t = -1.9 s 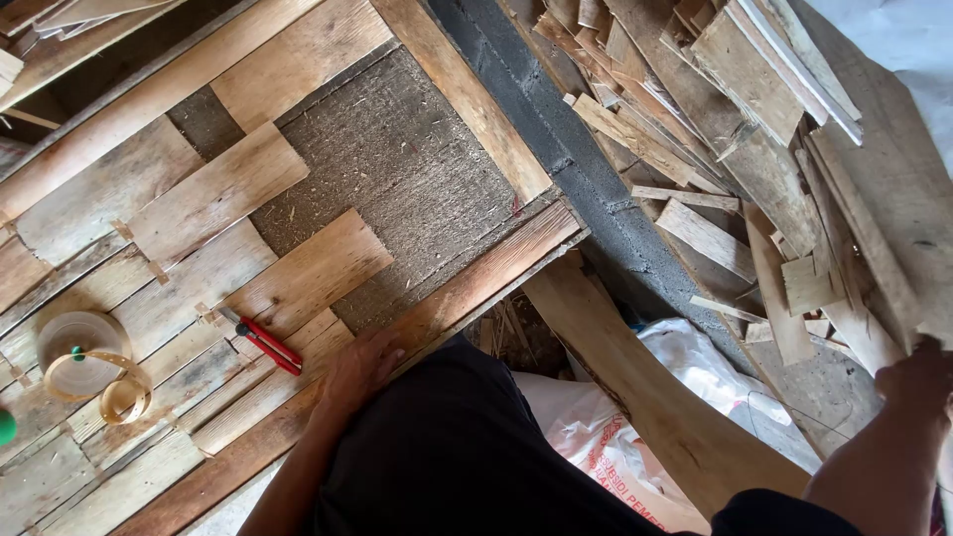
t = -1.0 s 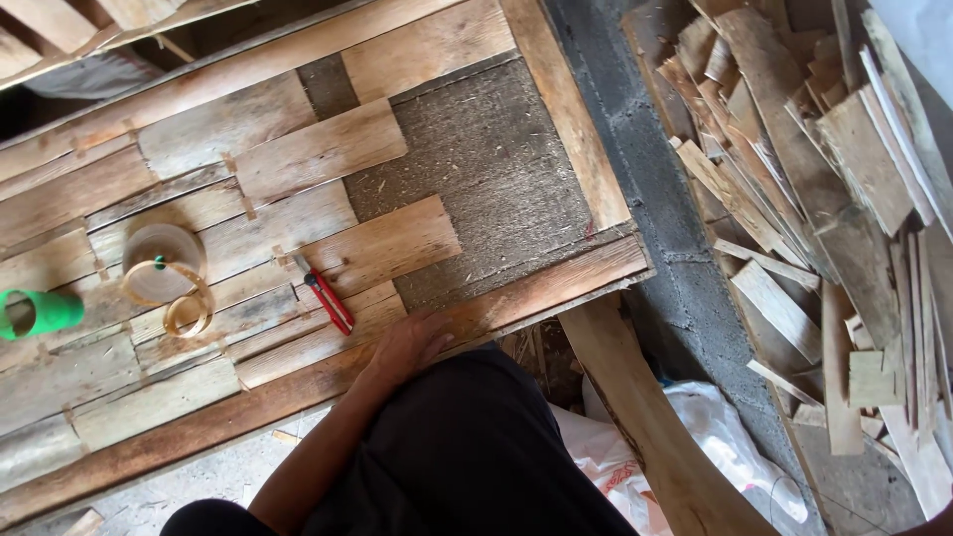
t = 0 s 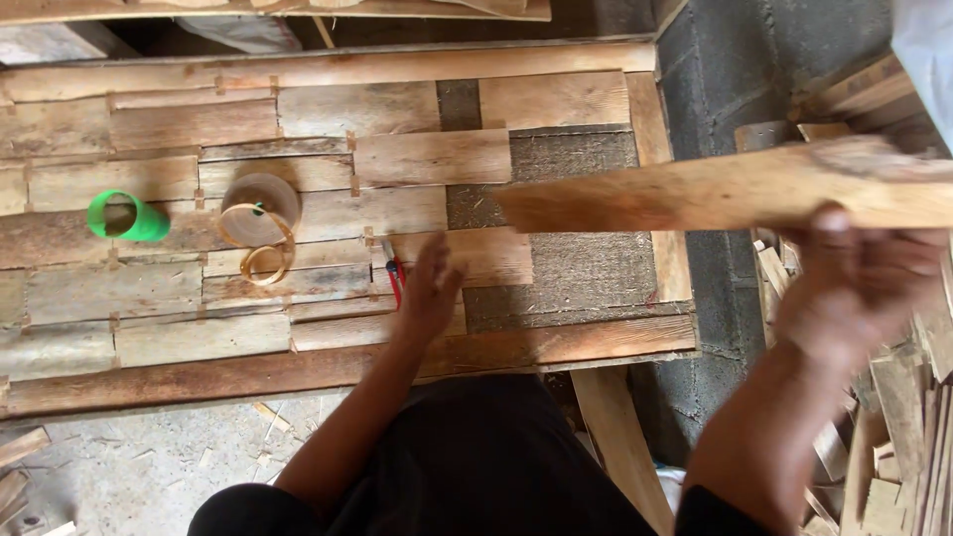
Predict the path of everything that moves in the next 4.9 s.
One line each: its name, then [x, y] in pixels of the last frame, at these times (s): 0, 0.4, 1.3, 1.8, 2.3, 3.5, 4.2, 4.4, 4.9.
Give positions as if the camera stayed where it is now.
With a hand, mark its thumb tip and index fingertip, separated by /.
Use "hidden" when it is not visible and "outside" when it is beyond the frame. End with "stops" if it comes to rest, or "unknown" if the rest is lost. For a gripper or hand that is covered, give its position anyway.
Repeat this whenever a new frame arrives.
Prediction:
thin brown wood strip: [730, 191] [536, 213] [555, 251] [815, 231] [576, 224] [546, 200] stops
red utility knife: [395, 275] [395, 275] [395, 275] [395, 275] [395, 275] [395, 275] [395, 275] [375, 271] [454, 238]
left hand: [458, 262]/[443, 238] [401, 245]/[392, 220] [442, 308]/[440, 296] [427, 304]/[427, 300] [423, 309]/[422, 304] [382, 321]/[382, 317] [387, 314]/[386, 310] [387, 316]/[386, 311] [380, 320]/[377, 315]
right hand: [799, 201]/[856, 184] [627, 213]/[634, 200] [560, 264]/[563, 254] [837, 279]/[831, 265] [580, 238]/[583, 230] [548, 215]/[551, 221] [436, 281]/[446, 267] [394, 300]/[405, 270] [465, 251]/[468, 236]

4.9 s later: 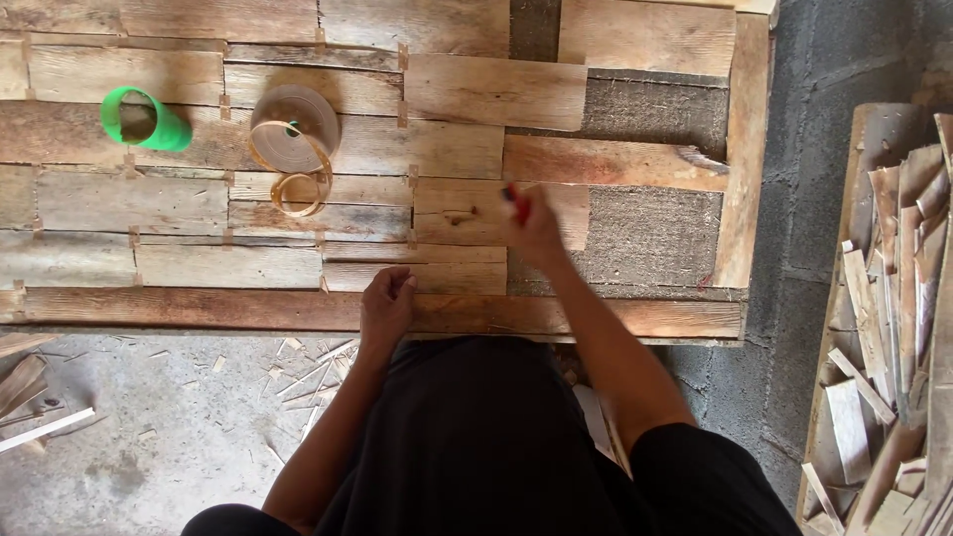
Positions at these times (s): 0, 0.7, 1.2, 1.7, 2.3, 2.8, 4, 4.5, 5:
thin brown wood strip: [615, 164] [615, 158] [643, 163] [542, 258] [535, 223] [513, 217] [514, 220] [514, 221] [523, 222]
red utility knife: [518, 207] [641, 154] [672, 168] [596, 272] [572, 226] [543, 211] [543, 211] [602, 218] [594, 218]
left hand: [413, 278]/[408, 271] [431, 308]/[424, 299] [446, 311]/[439, 299] [475, 227]/[416, 196] [430, 270]/[418, 247] [463, 277]/[453, 219] [472, 273]/[459, 213] [470, 274]/[459, 214] [490, 265]/[467, 214]
right hand: [511, 214]/[518, 197] [636, 193]/[653, 133] [661, 191]/[688, 146] [585, 291]/[576, 268] [559, 269]/[568, 222] [548, 245]/[550, 195] [543, 248]/[551, 197] [579, 230]/[601, 213] [573, 226]/[597, 221]

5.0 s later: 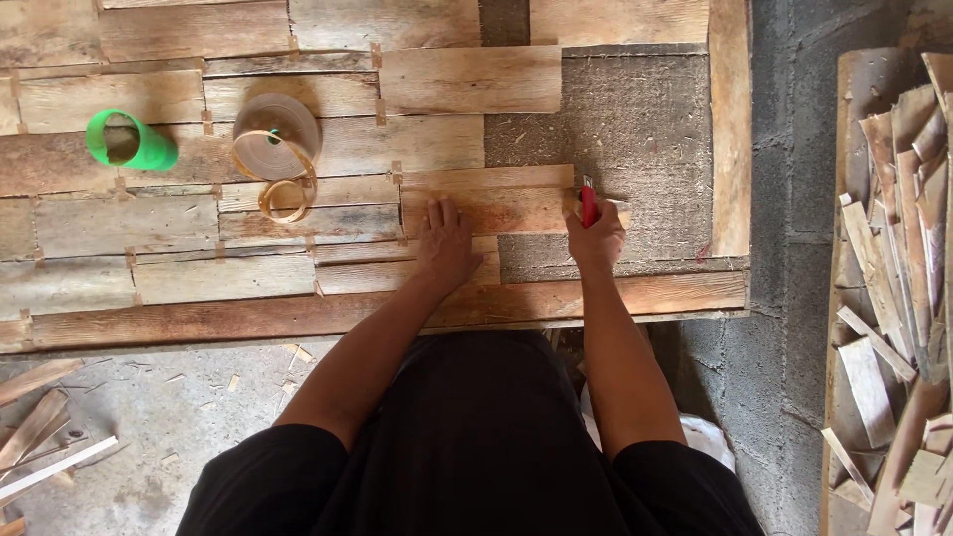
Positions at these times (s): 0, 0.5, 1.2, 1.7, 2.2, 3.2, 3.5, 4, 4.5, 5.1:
red utility knife: [587, 203] [587, 206] [579, 216] [578, 213] [576, 214] [577, 244] [575, 252] [576, 220] [576, 213] [577, 206]
left hand: [485, 257]/[458, 208] [528, 247]/[557, 221] [540, 267]/[557, 211] [544, 272]/[561, 213] [541, 267]/[558, 215] [542, 266]/[559, 211] [542, 263]/[559, 208] [540, 272]/[557, 212] [543, 276]/[557, 213] [543, 253]/[556, 214]
right hand: [567, 213]/[592, 206] [571, 214]/[594, 205] [574, 234]/[587, 200] [575, 230]/[585, 197] [575, 236]/[585, 200] [578, 263]/[584, 228] [576, 274]/[584, 236] [574, 238]/[584, 207] [573, 227]/[585, 198] [579, 221]/[581, 191]

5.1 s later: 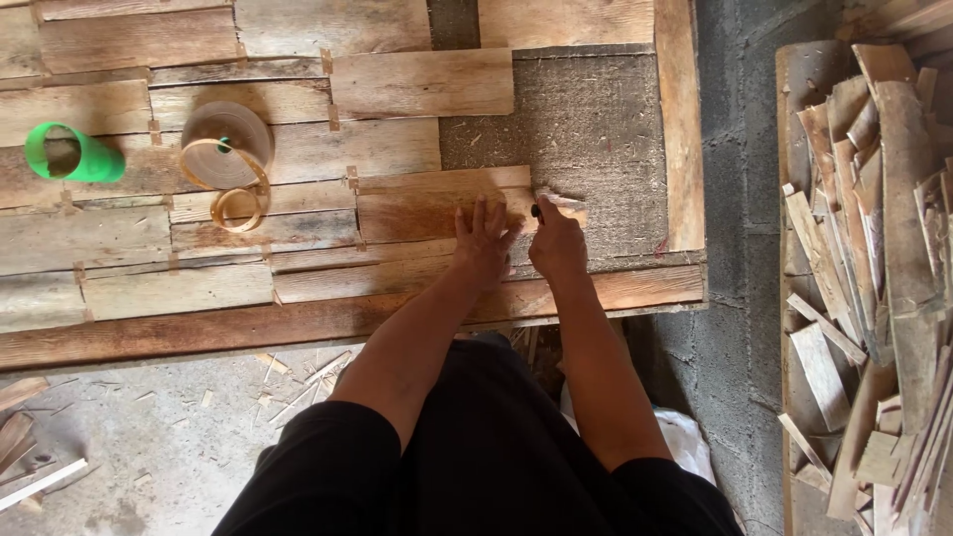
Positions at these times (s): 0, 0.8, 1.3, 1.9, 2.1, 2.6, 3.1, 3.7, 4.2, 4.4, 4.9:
red utility knife: [538, 213] [537, 235] [539, 244] [546, 251] [540, 225] [536, 211] [539, 207] [538, 217] [538, 234] [537, 238] [545, 246]
right hand: [540, 228]/[541, 198] [539, 252]/[542, 221] [541, 262]/[544, 231] [546, 269]/[550, 237] [540, 245]/[546, 214] [537, 229]/[544, 197] [541, 225]/[544, 195] [541, 238]/[543, 208] [542, 253]/[544, 223] [541, 260]/[544, 229] [548, 264]/[550, 235]

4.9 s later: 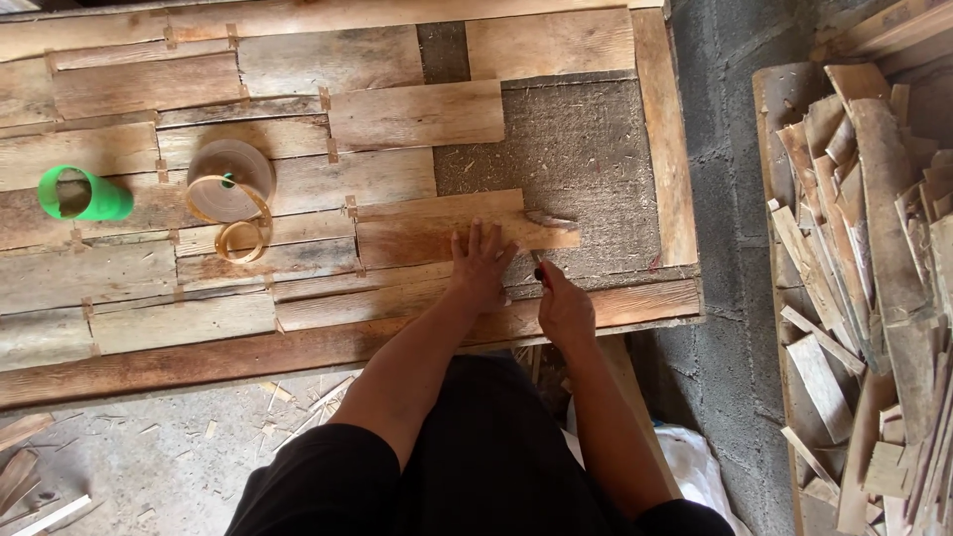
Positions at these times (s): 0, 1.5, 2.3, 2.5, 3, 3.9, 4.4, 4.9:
thin brown wood strip: [466, 238] [464, 240] [465, 243] [464, 248] [474, 253] [472, 276] [466, 291] [466, 296]
red utility knife: [542, 275] [533, 248] [599, 250] [606, 249] [624, 264] stops
left hand: [505, 304]/[515, 245] [507, 299]/[514, 245] [503, 288]/[512, 242] [482, 262]/[492, 224] [481, 274]/[479, 221] [487, 304]/[483, 254] [490, 319]/[495, 264] [481, 315]/[485, 264]
right hand: [547, 290]/[547, 261] [540, 267]/[536, 236] [594, 259]/[605, 257] [608, 257]/[623, 251] [536, 222]/[545, 221] [548, 261]/[554, 260] [535, 272]/[543, 269] [521, 271]/[540, 274]

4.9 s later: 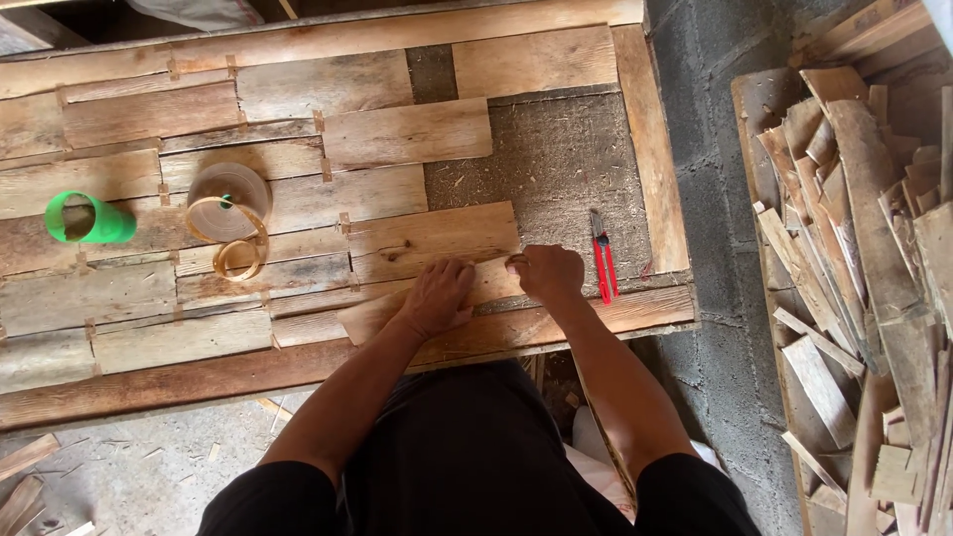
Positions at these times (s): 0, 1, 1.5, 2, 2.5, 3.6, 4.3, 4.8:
thin brown wood strip: [454, 293] [426, 289] [439, 298] [426, 310] [429, 293] [439, 306] [437, 327] [440, 293]
left hand: [470, 311]/[471, 261] [469, 308]/[470, 249] [480, 317]/[486, 252] [477, 326]/[483, 258] [476, 305]/[464, 237] [485, 317]/[485, 253] [500, 349]/[511, 284] [502, 300]/[511, 228]
right hand: [508, 267]/[527, 270] [544, 241]/[550, 256] [529, 253]/[527, 255] [525, 264]/[532, 267] [684, 283]/[680, 290] [762, 370]/[793, 340] [534, 279]/[529, 244] [525, 296]/[514, 249]

